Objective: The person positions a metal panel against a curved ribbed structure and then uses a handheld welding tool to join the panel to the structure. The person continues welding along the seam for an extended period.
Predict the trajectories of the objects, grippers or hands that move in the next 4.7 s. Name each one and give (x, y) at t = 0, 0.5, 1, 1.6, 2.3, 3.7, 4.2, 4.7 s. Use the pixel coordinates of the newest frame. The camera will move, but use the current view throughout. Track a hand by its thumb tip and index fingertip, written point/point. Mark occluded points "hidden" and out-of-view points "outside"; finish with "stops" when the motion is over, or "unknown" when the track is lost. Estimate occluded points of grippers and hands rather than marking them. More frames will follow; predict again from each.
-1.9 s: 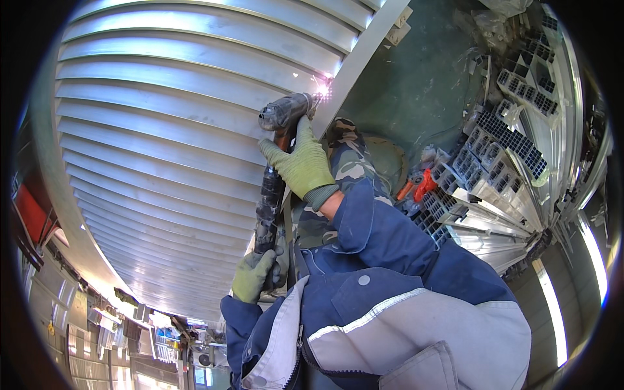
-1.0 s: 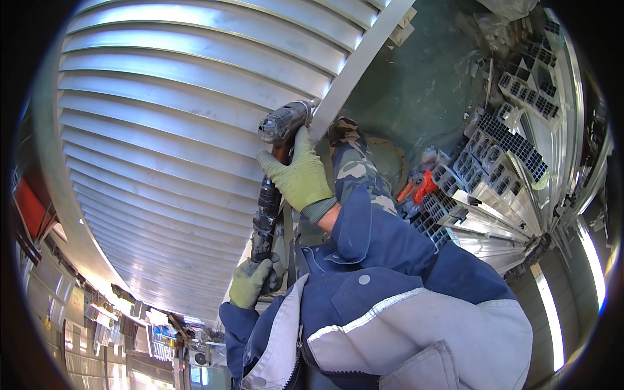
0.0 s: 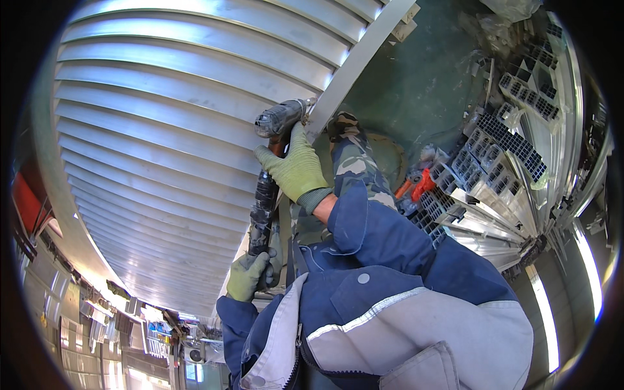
handheld laser welding gun: (276, 145) (275, 147) (273, 153) (270, 160) (264, 175) (268, 166) (267, 168) (265, 173)
left hand: (265, 254)/(272, 253) (265, 255)/(271, 254) (265, 261)/(270, 259) (263, 266)/(268, 263) (260, 270)/(265, 266) (259, 261)/(266, 260) (259, 263)/(265, 261) (259, 267)/(264, 265)
right hand: (259, 151)/(291, 124) (258, 154)/(293, 125) (255, 160)/(291, 131) (252, 169)/(287, 137) (245, 185)/(277, 151) (251, 174)/(275, 152) (253, 174)/(275, 149) (249, 182)/(274, 157)

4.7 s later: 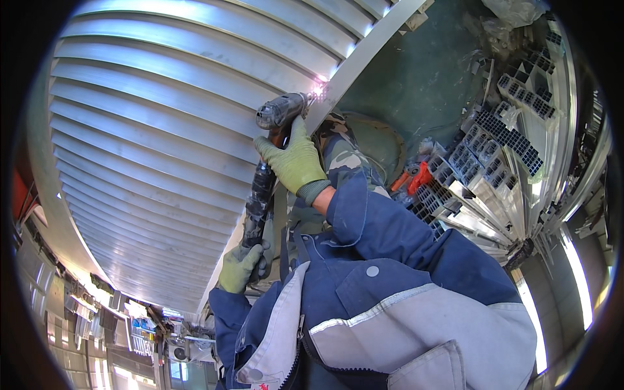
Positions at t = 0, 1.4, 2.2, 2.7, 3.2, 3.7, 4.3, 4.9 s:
handheld laser welding gun: (275, 136) (257, 168) (261, 153) (260, 152) (261, 152) (258, 158) (256, 165) (254, 174)
left hand: (260, 247)/(265, 246) (254, 266)/(259, 262) (246, 248)/(253, 246) (246, 248)/(252, 247) (245, 249)/(250, 248) (244, 253)/(251, 252) (244, 260)/(249, 259) (244, 265)/(247, 261)
right hand: (259, 143)/(287, 121) (239, 180)/(268, 145) (243, 161)/(269, 139) (245, 159)/(270, 141) (246, 156)/(269, 140) (244, 162)/(270, 141) (241, 172)/(270, 146) (237, 185)/(267, 157)

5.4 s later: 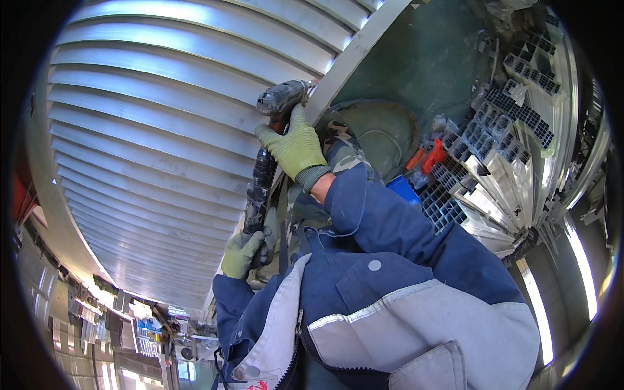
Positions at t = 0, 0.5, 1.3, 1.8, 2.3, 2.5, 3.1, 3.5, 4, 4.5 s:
handheld laser welding gun: (276, 124) (276, 123) (274, 126) (272, 132) (269, 138) (268, 141) (262, 154) stops
left hand: (260, 232)/(267, 231) (260, 229)/(268, 229) (261, 234)/(267, 232) (260, 239)/(266, 238) (260, 244)/(265, 241) (260, 245)/(265, 242) (258, 252)/(262, 248) stops
right hand: (257, 128)/(286, 107) (259, 129)/(288, 107) (258, 130)/(289, 106) (256, 136)/(285, 113) (256, 147)/(286, 120) (254, 149)/(284, 122) (246, 161)/(273, 132) stops

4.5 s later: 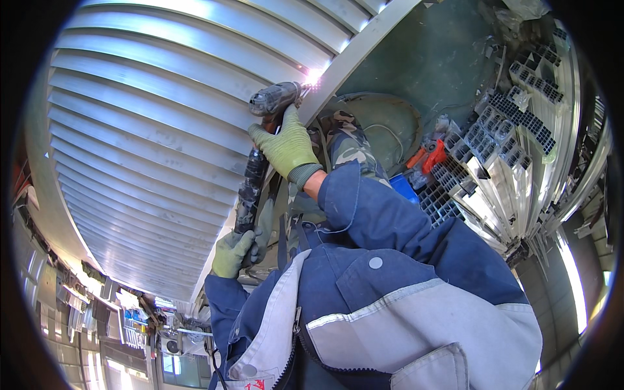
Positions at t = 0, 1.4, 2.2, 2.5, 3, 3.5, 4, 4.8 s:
handheld laser welding gun: (267, 125) (261, 143) (255, 154) (257, 148) (258, 146) (258, 143) (258, 144) (253, 153)
left hand: (252, 233)/(257, 233) (249, 245)/(254, 243) (253, 256)/(257, 253) (249, 248)/(254, 246) (246, 246)/(252, 245) (245, 244)/(250, 244) (245, 245)/(250, 247) (243, 250)/(249, 250)
right hand: (253, 131)/(280, 109) (247, 147)/(272, 126) (241, 160)/(267, 129) (243, 155)/(265, 135) (242, 153)/(266, 133) (244, 150)/(267, 130) (244, 152)/(264, 133) (240, 159)/(260, 141)

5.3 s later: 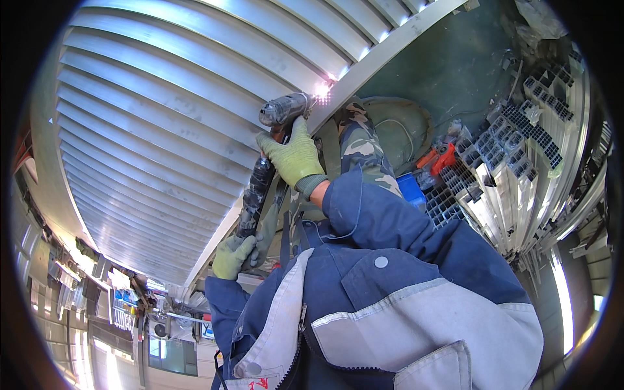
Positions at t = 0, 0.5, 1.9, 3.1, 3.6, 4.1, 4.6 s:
handheld laser welding gun: (275, 134) (273, 139) (272, 142) (264, 155) (261, 159) (254, 165) (283, 190)
left hand: (254, 237)/(258, 237) (253, 242)/(258, 240) (253, 240)/(257, 240) (249, 249)/(253, 248) (249, 253)/(253, 251) (251, 255)/(256, 248) (270, 251)/(268, 235)
right hand: (262, 137)/(284, 122) (257, 145)/(283, 126) (257, 147)/(274, 136) (249, 162)/(266, 147) (247, 166)/(265, 149) (234, 177)/(261, 140) (258, 210)/(278, 182)

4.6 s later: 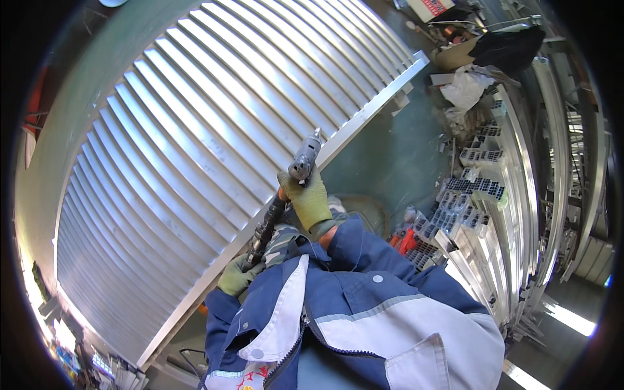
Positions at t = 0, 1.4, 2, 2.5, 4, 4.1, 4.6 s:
handheld laser welding gun: (290, 185) (366, 219) (242, 215) (251, 200) (252, 191) stops
left hand: (265, 266)/(262, 257) (304, 290)/(301, 282) (226, 289)/(234, 295) (229, 266)/(236, 274) (222, 256)/(228, 267) stops
right hand: (280, 175)/(293, 165) (378, 207)/(382, 195) (233, 211)/(250, 197) (241, 197)/(260, 188) (244, 188)/(266, 186) stops

